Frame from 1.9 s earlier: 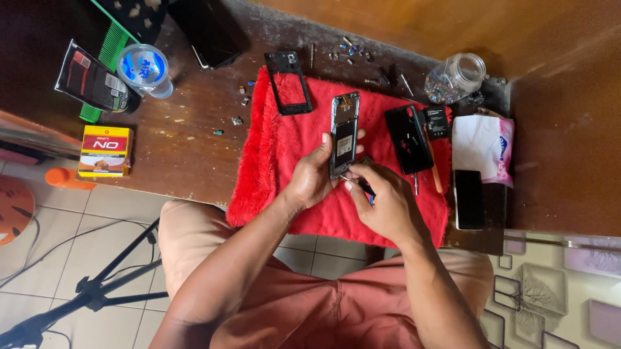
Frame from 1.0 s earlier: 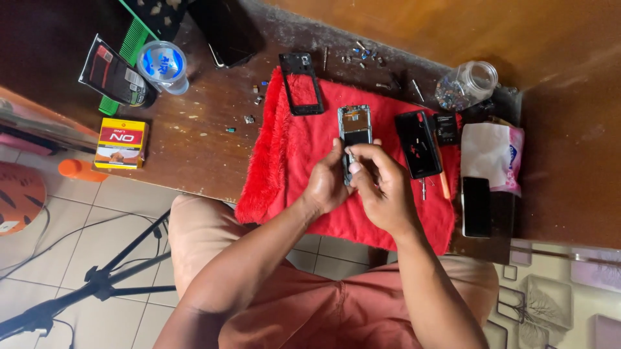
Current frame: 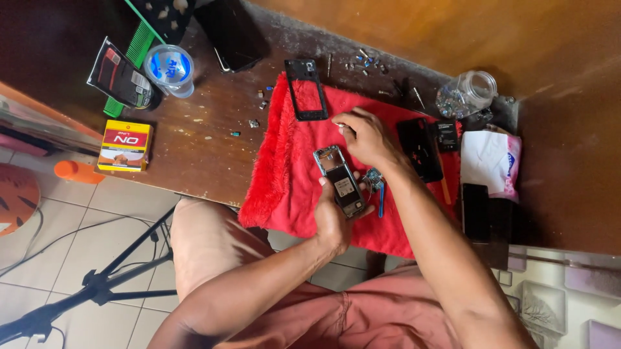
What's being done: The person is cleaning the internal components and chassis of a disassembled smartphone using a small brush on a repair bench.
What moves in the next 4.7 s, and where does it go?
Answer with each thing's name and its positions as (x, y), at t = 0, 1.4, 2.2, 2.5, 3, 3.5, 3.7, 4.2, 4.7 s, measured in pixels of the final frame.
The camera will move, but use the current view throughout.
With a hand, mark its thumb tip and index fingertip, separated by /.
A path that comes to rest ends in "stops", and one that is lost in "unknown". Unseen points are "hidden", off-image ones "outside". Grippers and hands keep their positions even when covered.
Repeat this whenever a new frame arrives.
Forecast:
open smartphone chassis: (341, 182) (346, 165) (350, 148) (349, 148) (349, 148) stops
tiny silver phone part: (341, 125) (362, 112) hidden hidden hidden hidden hidden hidden hidden
left hand: (322, 179)/(352, 175) (327, 159)/(358, 156) (331, 143)/(362, 141) (331, 142)/(363, 142) (331, 143)/(362, 143) (329, 144)/(359, 144) (331, 148)/(361, 148) (337, 151)/(366, 149) (335, 153)/(363, 151)
right hand: (341, 127)/(331, 123) (365, 122)/(370, 111) (360, 191)/(356, 191) (361, 191)/(357, 190) (359, 191)/(355, 192) (358, 194)/(354, 194) (360, 195)/(355, 194) (358, 201)/(357, 201) (361, 201)/(358, 203)

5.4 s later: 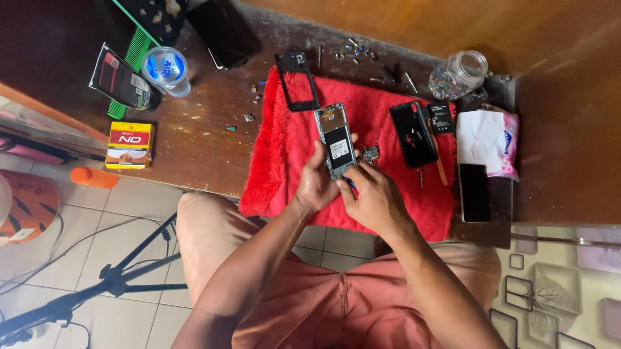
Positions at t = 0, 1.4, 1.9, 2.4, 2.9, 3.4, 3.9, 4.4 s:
blue-handled screwdriver: (351, 184) hidden hidden (353, 184) (361, 183) (359, 184) (353, 184) (372, 164)
right hand: (342, 182)/(345, 181) (341, 185)/(341, 178) (353, 181)/(342, 172) (345, 185)/(343, 174) (360, 188)/(349, 180) (356, 188)/(346, 181) (353, 189)/(348, 184) (363, 166)/(357, 157)

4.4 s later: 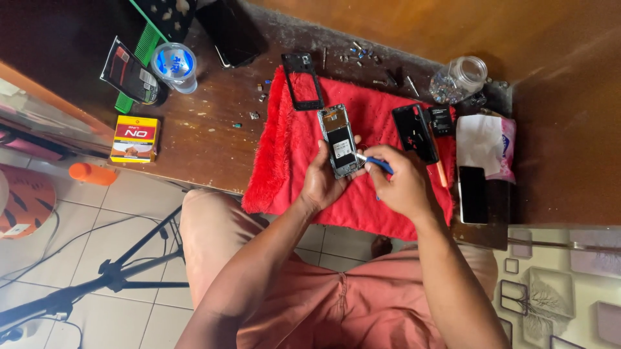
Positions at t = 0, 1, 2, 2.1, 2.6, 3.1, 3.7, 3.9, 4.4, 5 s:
open smartphone chassis: (340, 142) (336, 147) (335, 145) (333, 143) (338, 138) (334, 140) (331, 139) (332, 139) (326, 136) (325, 135)
blue-handled screwdriver: (376, 163) (420, 118) (364, 142) (356, 168) (354, 178) (369, 177) (356, 194) (356, 193) (362, 193) (394, 175)
left hand: (320, 140)/(353, 138) (315, 144)/(348, 141) (315, 141)/(344, 141) (316, 141)/(344, 137) (327, 145)/(352, 140) (317, 138)/(350, 136) (311, 136)/(344, 133) (311, 137)/(345, 133) (305, 134)/(338, 130) (303, 133)/(335, 127)
right hand: (368, 165)/(362, 156) (349, 95)/(326, 91) (350, 144)/(348, 140) (341, 169)/(343, 161) (340, 176)/(346, 177) (354, 175)/(365, 166) (345, 188)/(348, 187) (346, 186)/(349, 186) (354, 190)/(357, 189) (388, 180)/(393, 177)

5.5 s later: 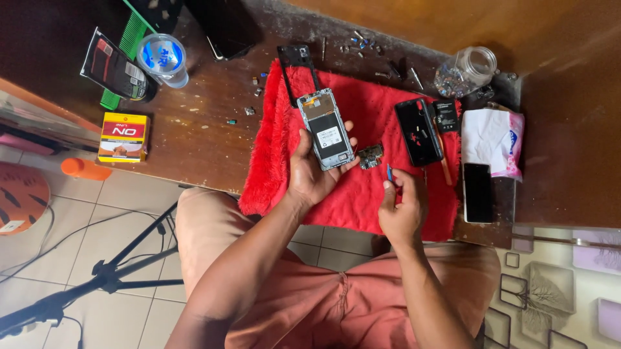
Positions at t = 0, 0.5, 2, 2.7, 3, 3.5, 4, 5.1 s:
open smartphone chassis: (325, 129) (328, 131) (331, 135) (334, 136) (334, 135) (337, 138) (324, 153) (315, 160)
thin blue pry tool: (390, 174) (342, 174) (348, 177) (355, 185) (349, 186) (347, 185) (407, 128) (359, 96)
left hand: (302, 127)/(338, 122) (306, 129)/(341, 125) (308, 132)/(345, 128) (312, 131)/(347, 129) (314, 133)/(348, 131) (305, 132)/(347, 133) (297, 147)/(331, 141) (294, 154)/(320, 149)
right hand: (389, 182)/(393, 174) (344, 180)/(344, 177) (350, 180)/(346, 180) (348, 182)/(351, 178) (333, 183)/(335, 175) (331, 180)/(331, 179) (388, 122)/(388, 121) (344, 104)/(343, 100)

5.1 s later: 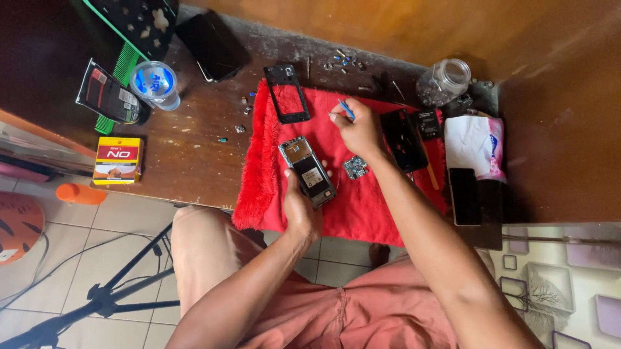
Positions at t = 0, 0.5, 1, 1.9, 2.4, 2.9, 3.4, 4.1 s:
open smartphone chassis: (308, 172) (313, 169) (317, 152) (325, 155) (326, 154) (329, 157) stops
thin blue pry tool: (346, 110) (336, 115) (380, 171) (351, 190) (364, 187) stops
orange toothbrush: (429, 166) (429, 166) (429, 166) (429, 166) (429, 166) (425, 154) (437, 139) (375, 127)
left hand: (287, 167)/(311, 161) (289, 165)/(318, 158) (294, 145)/(327, 141) (305, 141)/(337, 143) (306, 145)/(337, 142) (307, 144)/(340, 144) (312, 139)/(344, 144) (312, 143)/(342, 149)
right hand: (333, 118)/(331, 114) (321, 121)/(324, 111) (368, 164)/(368, 169) (351, 189)/(347, 185) (389, 184)/(388, 178) (423, 169)/(427, 162) (435, 164)/(444, 157) (383, 149)/(386, 145)

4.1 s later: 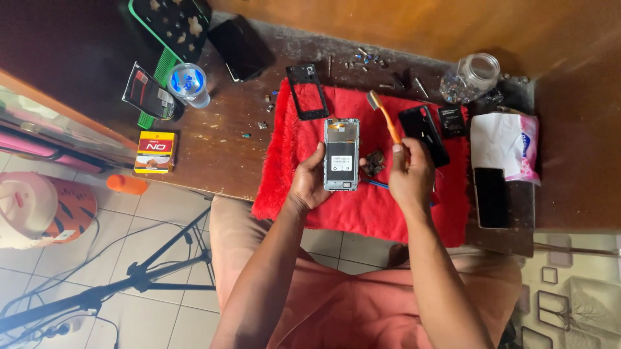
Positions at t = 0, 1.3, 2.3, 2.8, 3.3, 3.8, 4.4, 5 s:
open smartphone chassis: (342, 155) (343, 158) (343, 156) (343, 161) (344, 162) (344, 161) (335, 167) (329, 163)
orange toothbrush: (389, 123) (363, 143) (397, 129) (342, 127) (344, 109) (341, 109) (333, 112) (351, 144)
left hand: (323, 138)/(352, 144) (331, 145)/(347, 143) (332, 146)/(346, 141) (334, 149)/(344, 137) (336, 150)/(346, 135) (338, 153)/(331, 121) (339, 142)/(335, 124) (319, 136)/(317, 123)
right hand: (396, 146)/(399, 142) (372, 151)/(380, 151) (361, 149)/(371, 144) (353, 131)/(351, 125) (354, 121)/(356, 121) (346, 120)/(349, 119) (335, 127)/(338, 127) (359, 154)/(364, 153)

